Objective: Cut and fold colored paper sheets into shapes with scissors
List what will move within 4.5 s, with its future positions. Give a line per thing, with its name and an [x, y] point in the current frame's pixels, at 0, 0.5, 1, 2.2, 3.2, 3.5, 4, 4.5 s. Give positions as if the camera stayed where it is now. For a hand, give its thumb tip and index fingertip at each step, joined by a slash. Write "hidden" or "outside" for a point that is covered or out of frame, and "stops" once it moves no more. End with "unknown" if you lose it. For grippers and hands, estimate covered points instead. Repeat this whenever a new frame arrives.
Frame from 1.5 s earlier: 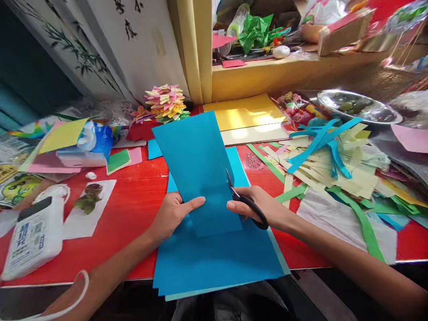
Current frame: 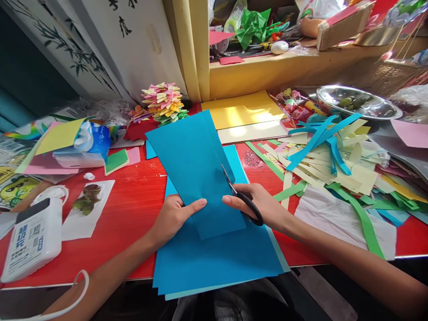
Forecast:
black-handled scissors: [238, 195] [236, 194] [235, 193] [237, 191] [264, 162] [252, 171] [242, 180] [241, 197]
folded blue paper with diagonal crease: [199, 172] [198, 172] [199, 173] [205, 181] [202, 181] [217, 200] [213, 208] [196, 187]
left hand: [206, 201]/[180, 216] [206, 202]/[189, 218] [205, 200]/[179, 214] [210, 206]/[198, 215] [204, 198]/[206, 193] [214, 215]/[218, 201] [207, 198]/[207, 195] [193, 187]/[167, 202]
right hand: [220, 203]/[242, 205] [221, 202]/[243, 207] [221, 199]/[244, 206] [222, 197]/[247, 203] [246, 166]/[243, 156] [235, 184]/[238, 177] [228, 189]/[226, 178] [227, 206]/[241, 214]

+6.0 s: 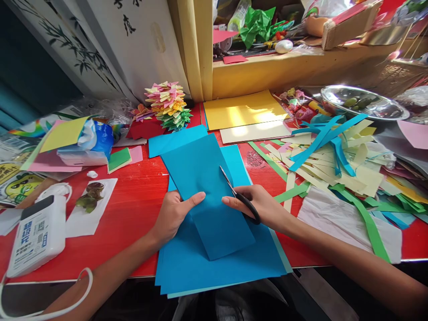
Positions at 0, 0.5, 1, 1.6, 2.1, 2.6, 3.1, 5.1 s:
black-handled scissors: [236, 194] [236, 194] [236, 192] [238, 190] [241, 188] [244, 184] [247, 175] [255, 166]
folded blue paper with diagonal crease: [208, 194] [210, 197] [212, 201] [216, 208] [220, 214] [224, 222] [210, 212] [189, 192]
left hand: [205, 194]/[186, 208] [206, 196]/[185, 208] [208, 199]/[193, 211] [213, 203]/[200, 215] [217, 205]/[216, 206] [221, 213]/[219, 210] [209, 198]/[211, 190] [186, 185]/[180, 190]
right hand: [222, 203]/[246, 208] [222, 201]/[244, 206] [223, 202]/[244, 206] [224, 198]/[246, 203] [226, 193]/[249, 200] [228, 188]/[247, 198] [234, 180]/[235, 181] [241, 176]/[241, 173]

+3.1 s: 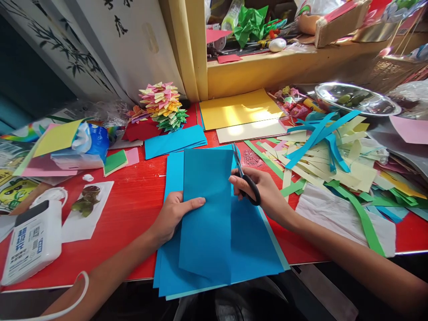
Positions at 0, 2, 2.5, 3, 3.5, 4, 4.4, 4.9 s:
black-handled scissors: [242, 175] [249, 165] [219, 218] [219, 217] [219, 217] [219, 217] [241, 201] [286, 175]
folded blue paper with diagonal crease: [207, 212] [185, 193] [160, 186] [175, 193] [185, 196] [189, 187] [191, 191] [201, 210]
thin blue paper strip: hidden [222, 176] [243, 166] [237, 168] [282, 126] [344, 141] stops
left hand: [205, 199]/[208, 190] [182, 186]/[176, 191] [155, 177]/[153, 181] [173, 179]/[168, 181] [183, 181]/[175, 181] [188, 180]/[180, 188] [188, 181]/[176, 191] [201, 193]/[204, 188]
right hand: [229, 179]/[231, 181] [236, 175]/[237, 172] [223, 212]/[215, 205] [247, 168]/[248, 165] [296, 126]/[295, 127] [243, 200]/[231, 178] [247, 206]/[243, 194] [216, 181]/[219, 190]

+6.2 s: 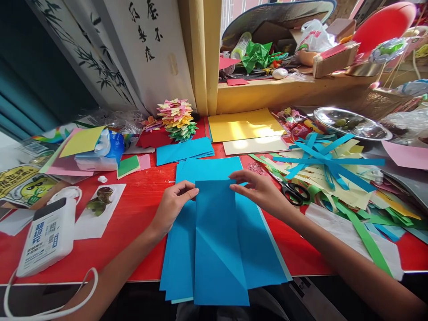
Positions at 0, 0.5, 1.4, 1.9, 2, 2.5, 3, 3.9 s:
folded blue paper with diagonal crease: [219, 237] [210, 242] [207, 239] [208, 237] [208, 240] [208, 239] [215, 211] [224, 197]
right hand: [231, 187]/[231, 183] [198, 181]/[198, 185] [197, 179]/[197, 183] [202, 172]/[202, 176] [210, 161]/[210, 165] [202, 182]/[205, 184] [217, 159]/[220, 163] [232, 147]/[235, 150]

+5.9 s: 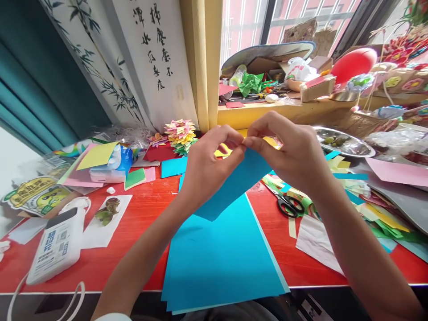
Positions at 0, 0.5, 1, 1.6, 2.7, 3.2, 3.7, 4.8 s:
folded blue paper with diagonal crease: [234, 181] [240, 186] [275, 169] [293, 157] [232, 185] [240, 179] [261, 166] [239, 173]
left hand: [251, 143]/[248, 149] [244, 154]/[239, 160] [251, 169]/[247, 173] [227, 191]/[224, 195] [242, 151]/[238, 150] [238, 159]/[236, 160] [225, 176]/[226, 178] [235, 160]/[232, 157]
right hand: [245, 139]/[243, 140] [252, 131]/[249, 136] [298, 102]/[301, 105] [338, 83]/[341, 77] [238, 142]/[243, 149] [251, 131]/[251, 138] [286, 104]/[290, 107] [233, 152]/[236, 159]

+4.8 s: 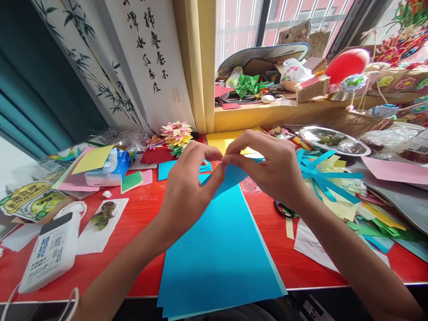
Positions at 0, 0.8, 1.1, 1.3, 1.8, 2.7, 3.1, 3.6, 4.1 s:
folded blue paper with diagonal crease: [231, 176] [224, 189] [234, 189] [252, 180] [277, 167] [207, 203] [216, 197] [211, 186] [207, 192]
left hand: [227, 163]/[224, 159] [228, 163]/[223, 164] [227, 170]/[225, 171] [228, 178]/[227, 182] [199, 212]/[196, 221] [193, 173]/[193, 161] [232, 205]/[201, 154] [196, 182]/[201, 162] [171, 200]/[184, 190]
right hand: [224, 155]/[228, 161] [225, 150]/[231, 158] [241, 134]/[250, 141] [266, 115]/[275, 121] [332, 71]/[331, 80] [222, 163]/[237, 168] [213, 163]/[245, 172] [213, 171]/[252, 169] [273, 187]/[275, 194]

